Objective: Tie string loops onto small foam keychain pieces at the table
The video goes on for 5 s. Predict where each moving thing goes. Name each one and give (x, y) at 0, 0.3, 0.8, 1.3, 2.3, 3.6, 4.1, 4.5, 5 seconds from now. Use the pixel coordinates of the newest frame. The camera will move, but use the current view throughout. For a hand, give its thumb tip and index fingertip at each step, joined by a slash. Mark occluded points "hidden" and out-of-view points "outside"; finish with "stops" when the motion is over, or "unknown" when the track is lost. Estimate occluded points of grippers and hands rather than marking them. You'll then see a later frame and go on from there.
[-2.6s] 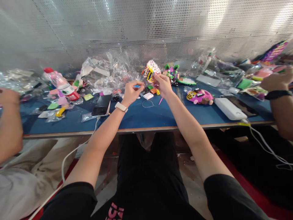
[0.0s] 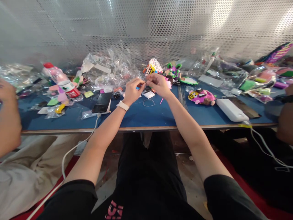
right hand: (143, 83)/(145, 79) (145, 84)/(144, 79) (146, 87)/(146, 85) (146, 81)/(150, 85) (145, 79)/(150, 85) (144, 83)/(145, 81) (146, 88)/(146, 84) (144, 84)/(150, 86) (145, 84)/(152, 87)

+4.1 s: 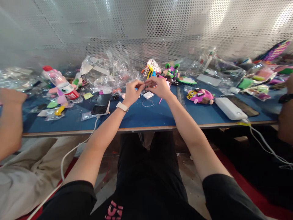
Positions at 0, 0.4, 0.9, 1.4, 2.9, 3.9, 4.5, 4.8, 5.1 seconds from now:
right hand: (144, 88)/(145, 85) (142, 84)/(148, 87) (143, 85)/(151, 88) (145, 83)/(144, 83) (144, 82)/(150, 85) (150, 83)/(149, 84) (146, 79)/(150, 84) (145, 80)/(149, 85) (144, 82)/(149, 84)

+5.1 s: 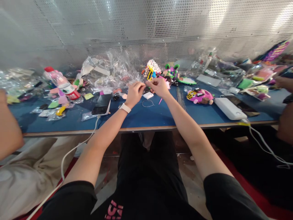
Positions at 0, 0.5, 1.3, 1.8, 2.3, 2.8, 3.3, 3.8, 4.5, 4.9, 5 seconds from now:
right hand: (144, 82)/(149, 85) (143, 84)/(143, 84) (143, 88)/(142, 82) (145, 90)/(147, 88) (142, 86)/(148, 89) (144, 80)/(150, 87) (143, 82)/(147, 86) (144, 84)/(144, 85) (144, 88)/(144, 83) (143, 87)/(145, 85) (143, 84)/(147, 86)

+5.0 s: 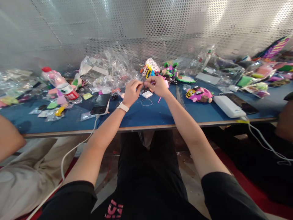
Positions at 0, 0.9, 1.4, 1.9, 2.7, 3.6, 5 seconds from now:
left hand: (143, 84)/(143, 87) (144, 83)/(143, 86) (144, 83)/(143, 87) (135, 80)/(136, 85) (143, 83)/(142, 87) stops
right hand: (141, 83)/(145, 85) (144, 77)/(147, 84) (148, 72)/(146, 76) (148, 73)/(144, 77) (145, 85)/(141, 75) (143, 86)/(142, 78) (144, 81)/(146, 86)

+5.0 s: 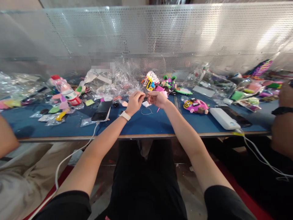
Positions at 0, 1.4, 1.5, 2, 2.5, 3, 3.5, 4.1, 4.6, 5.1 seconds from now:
thin white string loop: hidden hidden hidden (142, 93) (144, 94) (143, 94) (143, 97) (142, 106) (143, 96) (142, 109)
right hand: (145, 91)/(147, 96) (149, 90)/(150, 94) (148, 89)/(150, 95) (144, 94)/(141, 92) (145, 92)/(142, 91) (144, 93)/(142, 92) (144, 97)/(142, 94) (141, 95)/(145, 97) (141, 92)/(146, 97) (142, 98)/(143, 101)

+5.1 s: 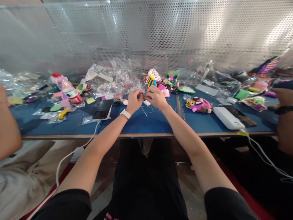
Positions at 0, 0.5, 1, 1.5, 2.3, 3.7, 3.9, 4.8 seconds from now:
right hand: (143, 96)/(145, 99) (147, 86)/(147, 93) (144, 91)/(144, 91) (146, 92)/(142, 93) (144, 89)/(148, 91) (143, 97)/(145, 95) (140, 98)/(145, 95) (143, 93)/(141, 93)

